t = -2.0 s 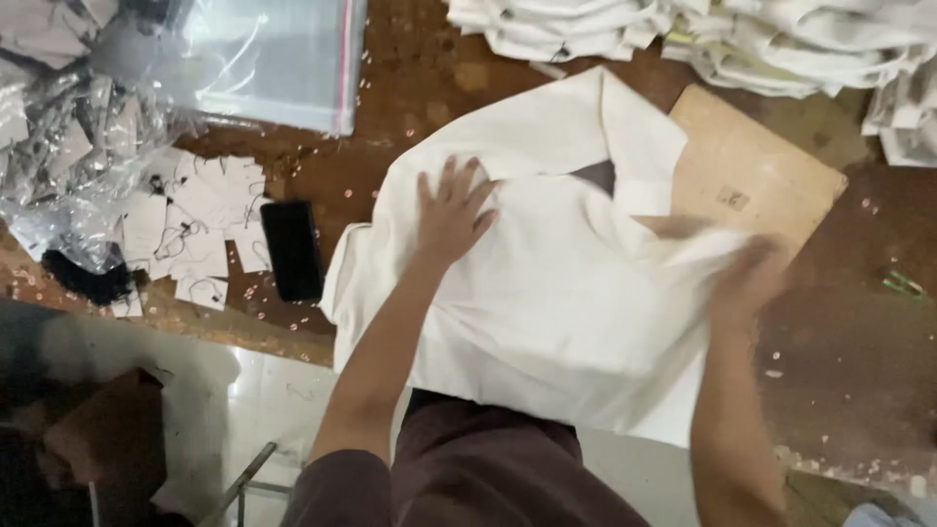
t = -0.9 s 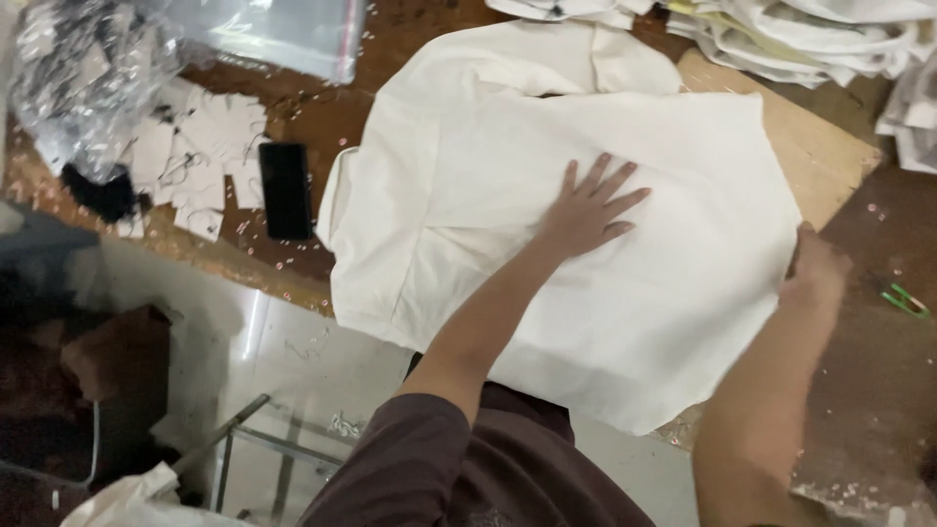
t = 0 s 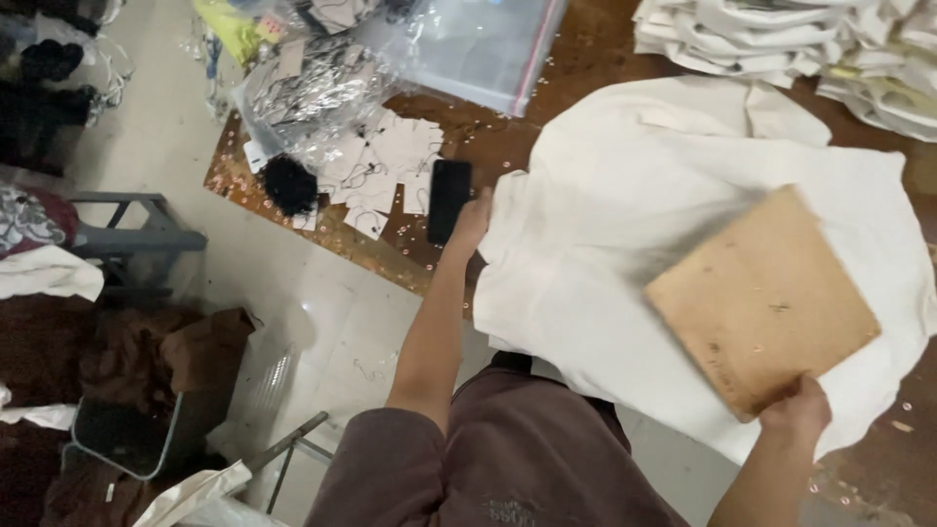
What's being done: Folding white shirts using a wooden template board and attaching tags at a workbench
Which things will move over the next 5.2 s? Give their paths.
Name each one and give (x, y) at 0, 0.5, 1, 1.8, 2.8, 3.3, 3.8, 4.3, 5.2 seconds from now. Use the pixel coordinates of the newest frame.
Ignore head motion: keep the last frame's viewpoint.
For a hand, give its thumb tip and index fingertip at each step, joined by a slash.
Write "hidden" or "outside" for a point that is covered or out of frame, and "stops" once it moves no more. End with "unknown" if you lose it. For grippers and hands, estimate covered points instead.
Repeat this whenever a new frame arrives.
white collared shirt: (688, 249) (684, 254) (679, 261) (710, 271) (699, 281) (715, 282) (711, 268) (714, 256) (710, 248)
wooden template board: (761, 300) (744, 302) (736, 303) (616, 263) (492, 223) stops
left hand: (487, 187)/(502, 215) (498, 216)/(486, 230) (510, 193)/(481, 208) (463, 241)/(474, 240) (513, 343)/(496, 323) (532, 275)/(506, 243) (477, 320)/(467, 316) (556, 244)/(567, 238) (626, 117)/(599, 77)
right hand: (801, 371)/(803, 366) (794, 366)/(793, 367) (788, 368)/(788, 373) (681, 316)/(680, 310) (738, 466)/(707, 450) (812, 432)/(807, 425) (800, 415)/(831, 423) (688, 265)/(688, 263) (866, 164)/(906, 122)

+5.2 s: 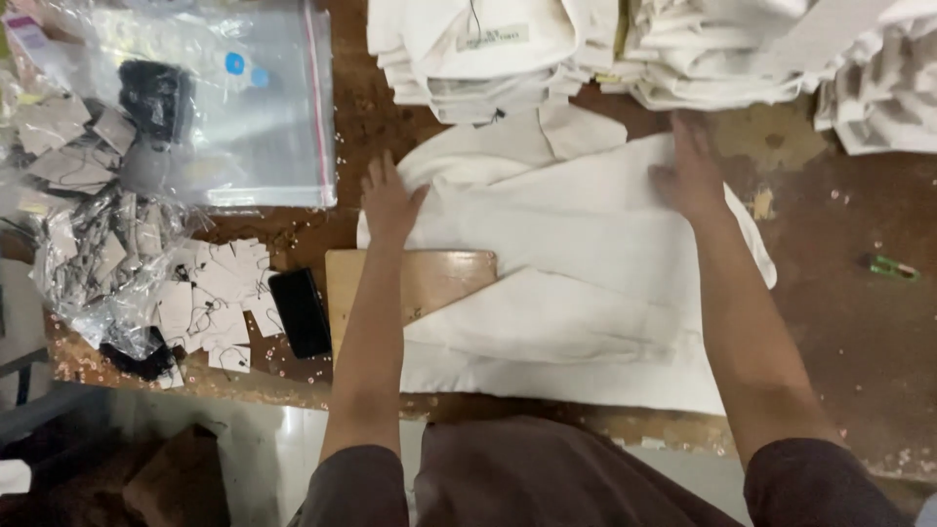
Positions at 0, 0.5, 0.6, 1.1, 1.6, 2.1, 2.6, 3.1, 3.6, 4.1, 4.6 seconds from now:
white collared shirt: (564, 271) (554, 317) (554, 327) (541, 340) (542, 341) (549, 299) (552, 303) (537, 317) (526, 325) (503, 320) (436, 333)
left hand: (427, 185)/(384, 154) (398, 345)/(394, 337) (399, 346)/(399, 335) (383, 354)/(388, 353) (405, 394)/(401, 356) (502, 376)/(492, 351) (688, 369)/(697, 346) (724, 440)/(712, 403) (623, 415)/(621, 398) (639, 438)/(621, 418) (367, 412)/(379, 399)
right hand: (656, 170)/(677, 118) (680, 361)/(694, 340) (611, 287)/(618, 259) (498, 408)/(498, 393) (434, 275)/(444, 241) (618, 298)/(622, 267) (771, 330)/(780, 302) (734, 322)/(753, 281) (677, 343)/(657, 339) (649, 350)/(641, 349) (362, 322)/(345, 318)

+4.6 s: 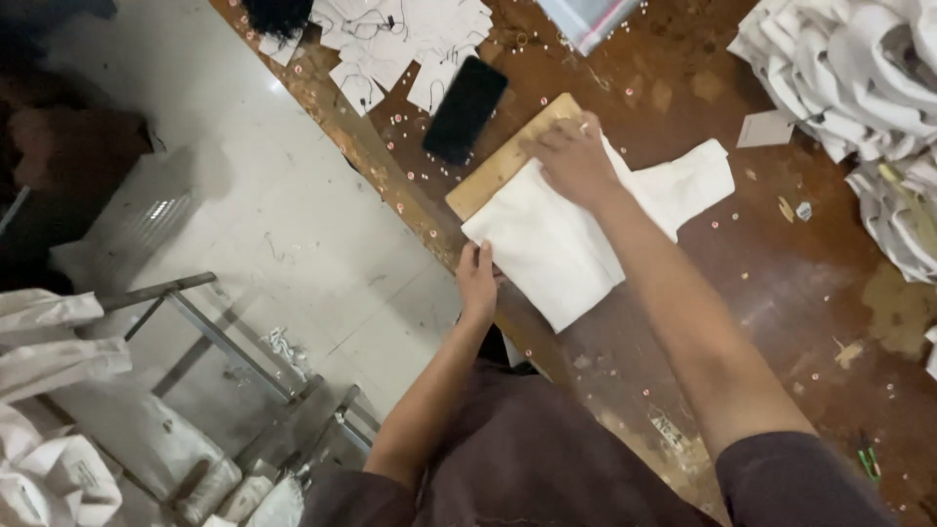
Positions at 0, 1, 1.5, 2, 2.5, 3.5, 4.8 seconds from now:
white collared shirt: (556, 234) (571, 269) (576, 262) (579, 249) (561, 176) (574, 210) (582, 275)
wooden template board: (505, 161) (607, 345) (605, 302) (749, 353) (758, 354) stops
paper hang tag with black string: hidden hidden hidden hidden hidden (519, 200) (656, 410)
left hand: (484, 242)/(489, 241) (526, 351)/(524, 342) (534, 335)/(525, 328) (532, 311)/(524, 310) (442, 157)/(441, 159) (526, 202)/(530, 198) (587, 356)/(590, 345)
right hand: (541, 167)/(528, 149) (623, 274)/(622, 266) (616, 332)/(616, 330) (814, 430)/(823, 418) (517, 203)/(559, 170) (539, 238)/(571, 204) (609, 384)/(609, 374)

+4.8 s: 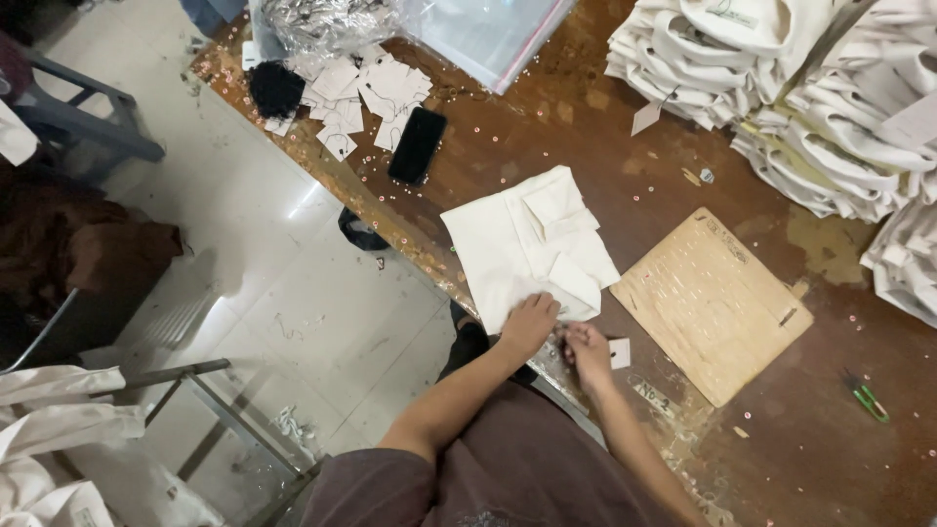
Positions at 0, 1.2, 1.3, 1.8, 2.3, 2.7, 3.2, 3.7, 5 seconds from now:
white collared shirt: (530, 249) (530, 251) (528, 251) (531, 250) (529, 247) (528, 247) (527, 247) (527, 225) outside
paper hang tag with black string: (618, 353) hidden hidden (561, 349) (554, 356) (554, 357) (555, 349) (549, 247) (549, 247)
left hand: (551, 322)/(552, 311) (536, 280)/(537, 281) (539, 287)/(540, 282) (557, 324)/(566, 304) (557, 326)/(569, 308) (559, 327)/(571, 308) (553, 320)/(552, 309) (497, 281)/(498, 262) outside
right hand: (570, 335)/(570, 330) (577, 358)/(569, 346) (587, 346)/(581, 337) (573, 340)/(569, 339) (561, 330)/(559, 319) (566, 329)/(565, 323) (557, 337)/(584, 327) (596, 210)/(611, 187) outside

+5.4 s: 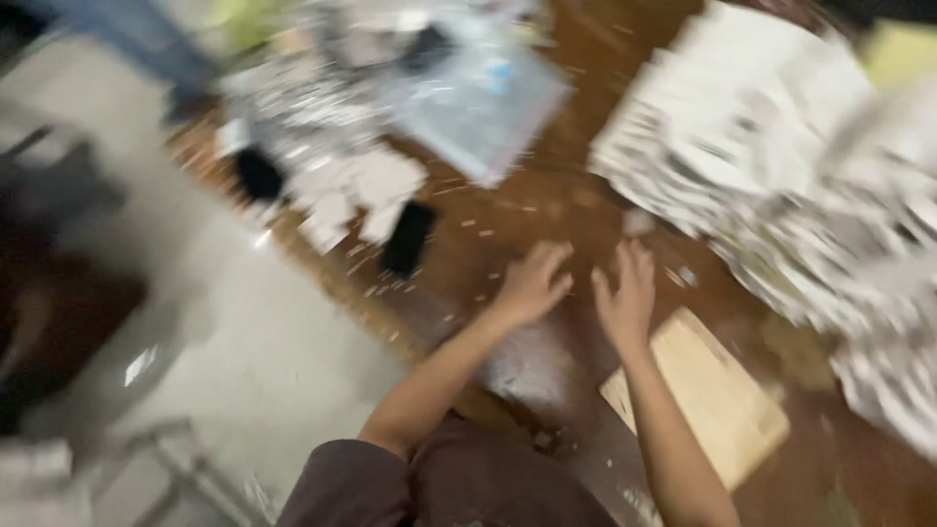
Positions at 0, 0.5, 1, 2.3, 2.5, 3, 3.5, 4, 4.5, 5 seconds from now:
white collared shirt: hidden outside outside (316, 492) (417, 510) (530, 523) outside (531, 347) (525, 370) (609, 360)
left hand: (571, 280)/(572, 248) outside outside outside/(359, 500) outside/(425, 507) (478, 471)/(478, 436) (605, 514)/(606, 517) (428, 340)/(421, 315) (567, 341)/(585, 323) (601, 260)/(602, 234)
right hand: (596, 271)/(619, 245) outside outside outside outside outside outside (514, 336)/(525, 309) (597, 427)/(607, 427) (726, 357)/(779, 348)

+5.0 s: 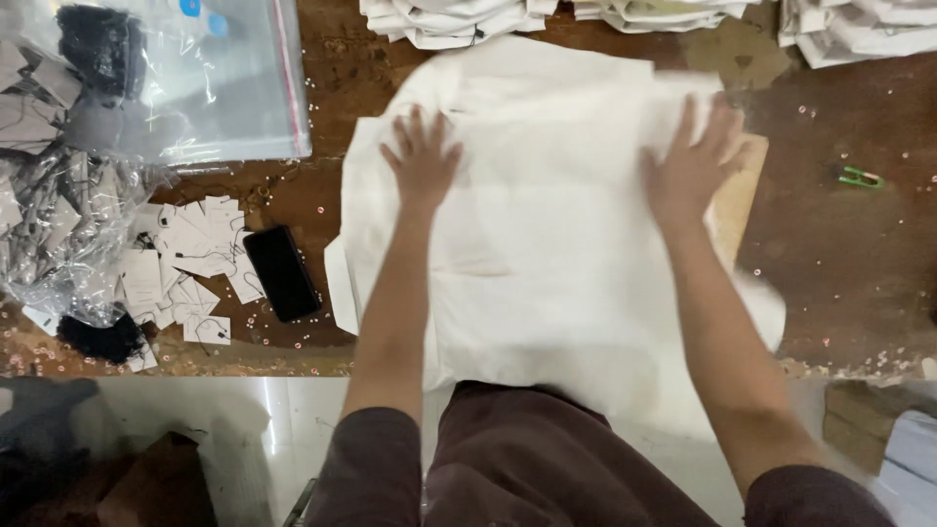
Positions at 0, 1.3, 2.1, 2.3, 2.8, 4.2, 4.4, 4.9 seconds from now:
wooden template board: (736, 198) (736, 198) (812, 180) (815, 170) (400, 266) (374, 271) stops
white collared shirt: (542, 234) (549, 219) (536, 227) (518, 239) (513, 252) (519, 310) (538, 293) (544, 309)
left hand: (458, 143)/(440, 112) (564, 252)/(562, 223) (611, 253)/(601, 213) (485, 265)/(482, 245) (257, 368)/(286, 340) outside (385, 420)/(385, 398) (380, 444)/(386, 440)
right hand: (646, 147)/(695, 95) (770, 284)/(778, 270) (842, 207)/(844, 203) (811, 205)/(806, 202) (487, 287)/(490, 279) (601, 397)/(638, 392) (614, 412)/(646, 417) (623, 444)/(618, 418)

